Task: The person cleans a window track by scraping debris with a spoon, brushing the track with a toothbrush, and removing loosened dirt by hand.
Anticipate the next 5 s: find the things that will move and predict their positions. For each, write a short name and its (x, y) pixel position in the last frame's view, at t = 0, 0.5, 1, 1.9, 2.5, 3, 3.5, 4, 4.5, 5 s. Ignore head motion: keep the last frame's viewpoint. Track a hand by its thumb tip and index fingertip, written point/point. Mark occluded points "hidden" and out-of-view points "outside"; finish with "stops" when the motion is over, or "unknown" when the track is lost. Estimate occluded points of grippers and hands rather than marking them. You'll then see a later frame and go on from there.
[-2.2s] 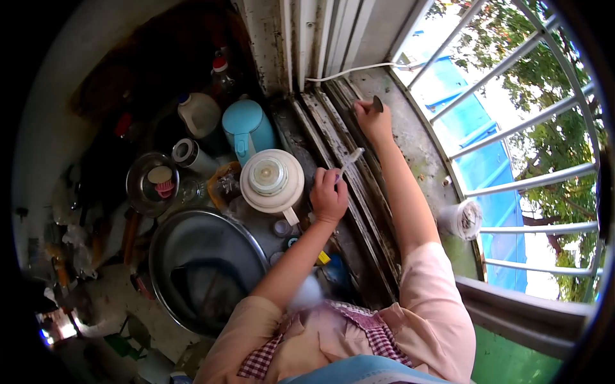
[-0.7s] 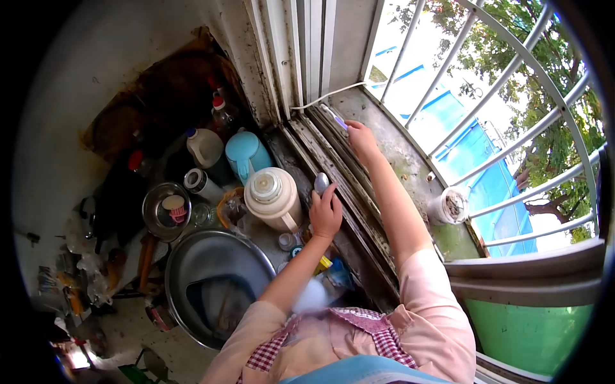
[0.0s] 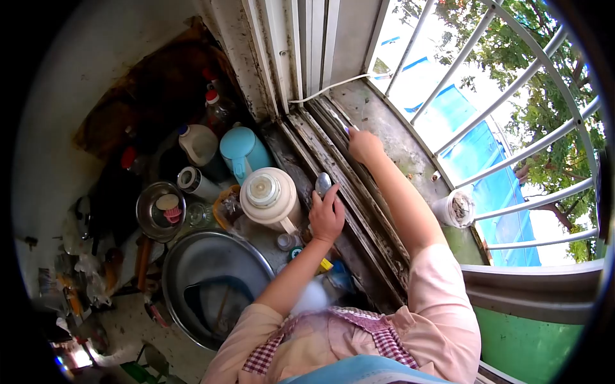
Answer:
purple and white toothbrush: (348, 131) (334, 110) (353, 122) (398, 189) (411, 209) (408, 197) (439, 248) (412, 319) (436, 339) (445, 312)
metal spoon: (323, 188) (323, 188) (322, 189) (322, 188) (323, 189) (323, 190) (332, 186) (366, 180) (350, 195) (350, 195)
larger brown corrugated cardboard piece: hidden hidden hidden hidden hidden hidden (430, 308) (430, 308) (431, 307) (425, 283)
left hand: (337, 198)/(338, 184) (337, 198)/(339, 184) (337, 198)/(337, 184) (337, 200)/(336, 186) (338, 201)/(338, 187) (338, 201)/(338, 186) (340, 197)/(342, 170) (361, 184)/(368, 168) (433, 322)/(432, 316) (430, 292)/(430, 290)
right hand: (354, 140)/(352, 136) (341, 120)/(338, 112) (360, 134)/(355, 122) (411, 207)/(401, 190) (420, 217)/(412, 206) (421, 212)/(413, 197) (439, 258)/(444, 245) (410, 334)/(416, 326) (419, 355)/(435, 345) (440, 323)/(448, 314)

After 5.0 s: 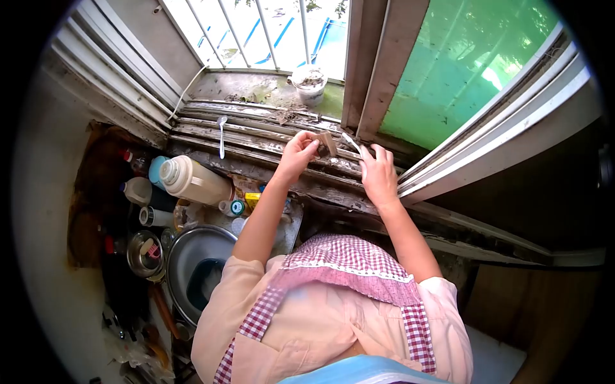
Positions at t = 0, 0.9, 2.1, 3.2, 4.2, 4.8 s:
purple and white toothbrush: (357, 148) hidden (346, 134) (353, 153) (315, 125) (309, 124)
larger brown corrugated cardboard piece: (327, 145) (348, 151) (347, 143) (326, 151) stops
smaller brown cardboard scrap: hidden hidden (309, 146) (253, 112) (277, 115) (295, 118)
left hand: (318, 141)/(319, 140) (341, 149)/(340, 148) (305, 134)/(305, 137) (248, 109)/(249, 107) (274, 113)/(275, 113) (289, 117)/(292, 116)
right hand: (364, 160)/(363, 147) (345, 153)/(346, 146) (354, 134)/(353, 132) (368, 168)/(365, 151) (314, 138)/(323, 126) (308, 139)/(316, 126)

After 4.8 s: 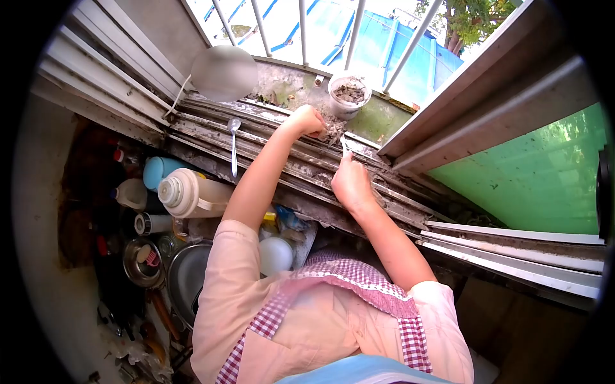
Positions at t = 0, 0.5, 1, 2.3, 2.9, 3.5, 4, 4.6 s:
purple and white toothbrush: (346, 151) (359, 97) (369, 134) (363, 134) (335, 144) (372, 156) (371, 165) (332, 129)
smaller brown cardboard scrap: (325, 132) (336, 85) (291, 100) (318, 81) (314, 132) (324, 84) (231, 93) (228, 86)
left hand: (319, 131)/(321, 129) (332, 79)/(335, 76) (285, 99)/(285, 99) (312, 78)/(312, 77) (308, 125)/(310, 124) (314, 84)/(318, 80) (226, 91)/(229, 88) (224, 85)/(224, 84)
right hand: (344, 171)/(354, 152) (362, 116)/(368, 106) (368, 150)/(368, 150) (370, 147)/(367, 148) (337, 157)/(339, 155) (373, 170)/(373, 158) (374, 179)/(374, 166) (338, 143)/(338, 129)

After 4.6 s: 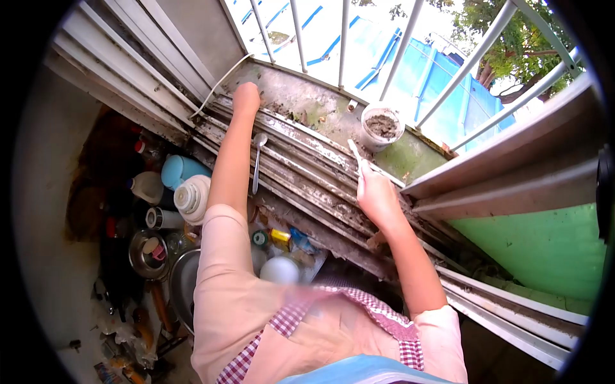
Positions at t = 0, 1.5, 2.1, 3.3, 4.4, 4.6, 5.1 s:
purple and white toothbrush: (359, 163) (406, 146) (418, 267) (421, 237) (426, 243) (428, 246) (415, 233)
smaller brown cardboard scrap: (259, 97) (395, 113) (321, 195) (360, 195) (388, 128) (393, 134) (341, 185)
left hand: (255, 96)/(255, 94) (383, 108)/(384, 107) (316, 185)/(315, 181) (359, 195)/(360, 190) (378, 127)/(380, 122) (386, 129)/(386, 126) (335, 181)/(333, 176)
right hand: (363, 179)/(366, 164) (401, 161)/(406, 158) (413, 287)/(421, 270) (425, 247)/(422, 248) (431, 261)/(432, 246) (432, 259)/(432, 256) (421, 241)/(418, 241)

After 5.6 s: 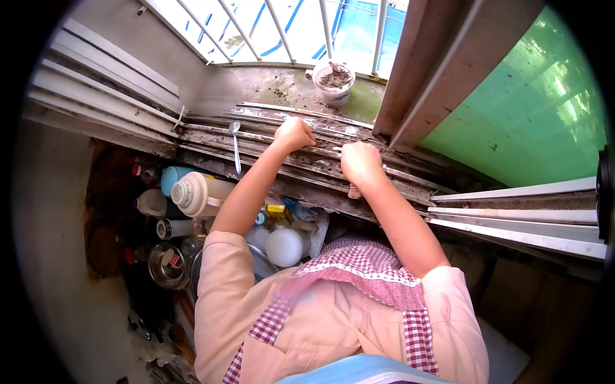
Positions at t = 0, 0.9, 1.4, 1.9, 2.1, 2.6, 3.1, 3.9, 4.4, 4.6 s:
purple and white toothbrush: (342, 150) (401, 173) (403, 164) (351, 147) (352, 147) (353, 136) (385, 153) (310, 128) (279, 118) (277, 123)
smaller brown cardboard scrap: (315, 146) (325, 76) (288, 109) (305, 136) (307, 137) (308, 135) (322, 69) (287, 134) (257, 130) (252, 130)
left hand: (311, 144)/(311, 139) (314, 74)/(319, 69) (280, 109)/(282, 108) (298, 135)/(297, 132) (301, 135)/(299, 132) (302, 133)/(303, 130) (313, 69)/(315, 67) (278, 125)/(279, 124) (253, 133)/(250, 132) (248, 134)/(245, 134)
right hand: (348, 157)/(349, 160) (410, 184)/(407, 177) (411, 180)/(408, 167) (365, 157)/(360, 151) (364, 155)/(360, 153) (362, 150)/(357, 139) (392, 166)/(388, 153) (320, 132)/(321, 132) (289, 121)/(291, 124) (286, 125)/(290, 126)

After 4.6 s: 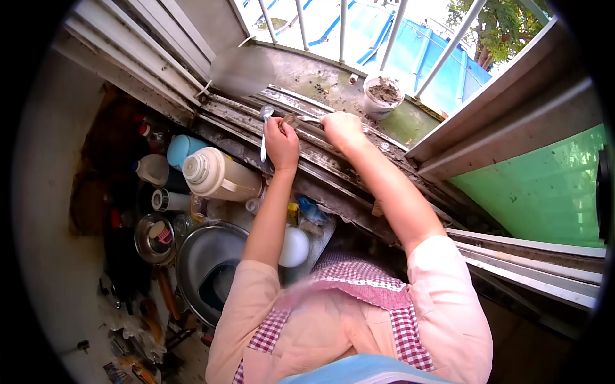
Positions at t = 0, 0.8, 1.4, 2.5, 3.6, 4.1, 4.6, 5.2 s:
purple and white toothbrush: (316, 120) (385, 149) (391, 162) (409, 177) (373, 152) (417, 181) (421, 197) (374, 155)
smaller brown cardboard scrap: (290, 120) (293, 122) (297, 121) (330, 141) (341, 145) (351, 135) (386, 86) (324, 137)
left hand: (285, 123)/(282, 122) (289, 124)/(287, 122) (294, 124)/(292, 121) (321, 136)/(330, 133) (335, 146)/(338, 141) (345, 125)/(347, 122) (378, 83)/(382, 83) (318, 133)/(320, 129)
right hand: (325, 124)/(328, 126) (392, 155)/(390, 158) (394, 165)/(397, 170) (420, 190)/(414, 184) (384, 158)/(382, 157) (423, 189)/(421, 194) (428, 207)/(426, 199) (384, 161)/(381, 163)

